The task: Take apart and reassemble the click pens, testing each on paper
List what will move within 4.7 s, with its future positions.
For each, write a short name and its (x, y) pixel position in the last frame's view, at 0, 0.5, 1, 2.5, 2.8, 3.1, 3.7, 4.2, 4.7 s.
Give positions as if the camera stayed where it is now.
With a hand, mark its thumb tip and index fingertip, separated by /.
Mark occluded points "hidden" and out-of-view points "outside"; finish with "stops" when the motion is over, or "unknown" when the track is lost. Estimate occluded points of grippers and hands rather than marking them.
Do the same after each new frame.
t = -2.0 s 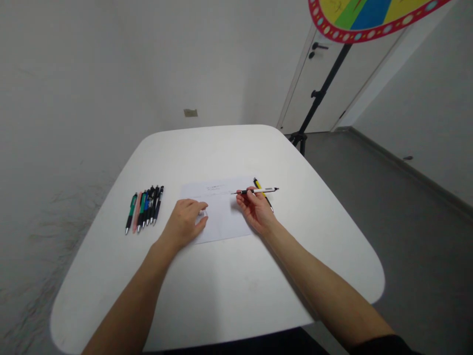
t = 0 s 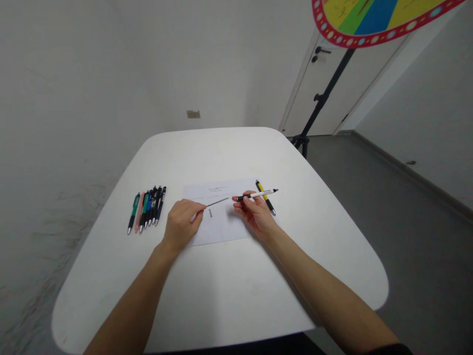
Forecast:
white pen barrel: (258, 194) (258, 195) (258, 194) (246, 200) (253, 196) (252, 196) (248, 197) (242, 199) (233, 196)
black rubber pen grip: (241, 198) (242, 198) (241, 198) (223, 209) (221, 209) (223, 208) (221, 211) (217, 212) (217, 212)
left hand: (201, 209)/(206, 210) (213, 218)/(214, 222) (218, 222)/(218, 227) (217, 214)/(219, 213) (217, 212)/(218, 213) (222, 215)/(219, 217) (224, 217)/(220, 216) (197, 204)/(197, 205) (200, 205)/(200, 206)
right hand: (242, 197)/(246, 194) (243, 197)/(247, 195) (242, 197)/(245, 195) (241, 196)/(237, 200) (244, 193)/(242, 197) (243, 195)/(241, 197) (239, 197)/(240, 192) (232, 206)/(233, 192) (225, 204)/(225, 192)

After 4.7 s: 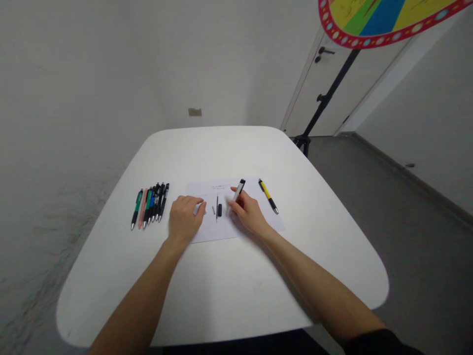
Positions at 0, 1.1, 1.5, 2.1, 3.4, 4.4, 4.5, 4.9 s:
white pen barrel: (237, 194) (243, 191) (240, 193) (240, 195) (242, 200) (241, 207) (241, 207) (239, 201)
left hand: (204, 203)/(204, 204) (220, 217)/(221, 199) (221, 216)/(221, 204) (222, 216)/(222, 203) (198, 218)/(194, 202) (202, 224)/(198, 206) (202, 224)/(197, 206) (211, 222)/(208, 205)
right hand: (229, 202)/(229, 190) (234, 197)/(235, 186) (232, 199)/(231, 188) (232, 200)/(230, 189) (242, 208)/(239, 194) (248, 201)/(246, 193) (246, 202)/(244, 194) (236, 210)/(237, 201)

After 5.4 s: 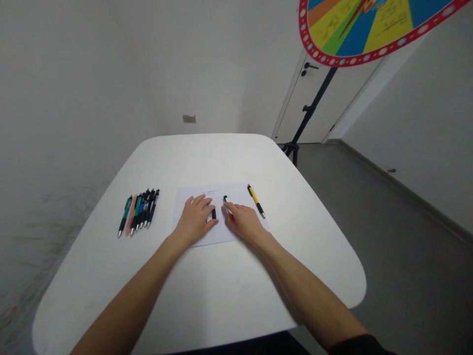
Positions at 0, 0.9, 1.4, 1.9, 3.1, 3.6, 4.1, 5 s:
white pen barrel: (227, 205) (237, 201) (236, 201) (232, 206) (243, 201) (242, 202) (242, 202) (236, 204)
black rubber pen grip: (214, 213) (213, 211) (214, 211) (217, 211) (228, 202) (228, 201) (228, 202) (221, 207)
left hand: (216, 220)/(216, 209) (210, 218)/(213, 214) (210, 216)/(213, 211) (214, 215)/(217, 212) (210, 216)/(214, 212) (214, 216)/(216, 216) (213, 213)/(217, 214) (213, 210)/(213, 211)
right hand: (230, 215)/(224, 206) (234, 200)/(238, 198) (233, 199)/(237, 199) (226, 208)/(229, 207) (234, 200)/(238, 201) (234, 200)/(239, 201) (234, 199)/(239, 201) (230, 205)/(234, 204)

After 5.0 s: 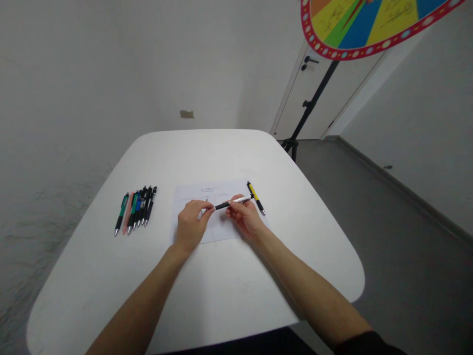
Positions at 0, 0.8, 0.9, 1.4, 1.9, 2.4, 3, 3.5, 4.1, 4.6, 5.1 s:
white pen barrel: (236, 201) (240, 198) (240, 198) (241, 198) (248, 194) (243, 196) (246, 193) (237, 198) (248, 193) (246, 194) (242, 197)
black rubber pen grip: (222, 205) (234, 198) (234, 198) (233, 198) (243, 194) (233, 197) (237, 194) (226, 203) (240, 194) (237, 195) (230, 200)
thin ink refill: (207, 200) (208, 208) (209, 208) (221, 215) (218, 212) (203, 198) (210, 202) (212, 209) hidden hidden hidden
left hand: (213, 207)/(212, 209) (210, 214)/(208, 214) (210, 214)/(209, 215) (211, 217)/(214, 218) (209, 218)/(209, 220) (195, 209)/(199, 208) (200, 207)/(203, 208) (212, 210)/(212, 207) (226, 222)/(228, 213) (213, 218)/(218, 221) (210, 208)/(209, 210)
right hand: (230, 202)/(233, 201) (236, 195)/(238, 197) (237, 194)/(238, 197) (237, 194)/(239, 196) (245, 190)/(248, 192) (239, 194)/(241, 194) (242, 190)/(245, 193) (233, 198)/(236, 198) (244, 190)/(247, 192) (242, 191)/(246, 194) (237, 196)/(241, 197)

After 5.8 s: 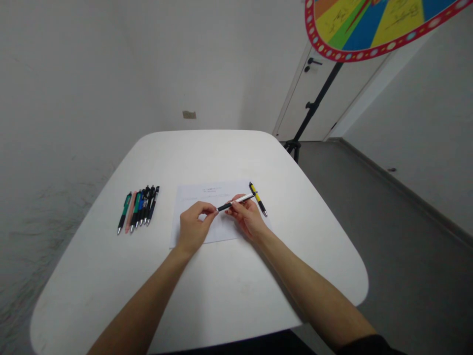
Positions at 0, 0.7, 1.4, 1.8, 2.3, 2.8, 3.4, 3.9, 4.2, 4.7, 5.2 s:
silver pen tip cone: hidden hidden hidden (194, 214) (209, 210) (215, 209) stops
left hand: (215, 210)/(215, 213) (214, 211)/(215, 213) (196, 212)/(198, 207) (193, 217)/(198, 212) (209, 210)/(209, 209) (215, 210)/(212, 210) (213, 213)/(215, 212) (215, 215)/(220, 214) (215, 211)/(216, 215) stops

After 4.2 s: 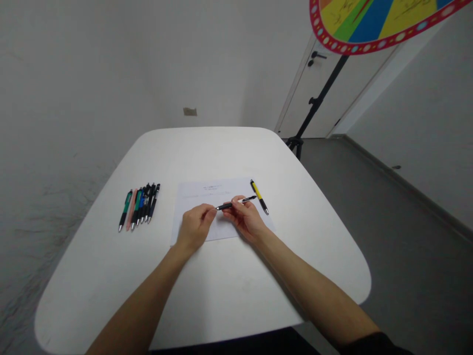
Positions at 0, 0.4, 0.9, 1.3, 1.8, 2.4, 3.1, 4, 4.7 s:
white pen barrel: (237, 202) (236, 204) (237, 203) (237, 203) (237, 203) (237, 202) (253, 207) (264, 196) (280, 190)
silver pen tip cone: (217, 208) (213, 210) (215, 210) (215, 209) (215, 210) (216, 211) (236, 221) (248, 211) (265, 206)
right hand: (232, 200)/(235, 201) (230, 202)/(230, 204) (231, 202)/(231, 203) (231, 202)/(231, 203) (231, 202)/(232, 203) (230, 202)/(231, 203) (271, 181)/(264, 200) (276, 180)/(272, 181) (282, 179)/(282, 174)

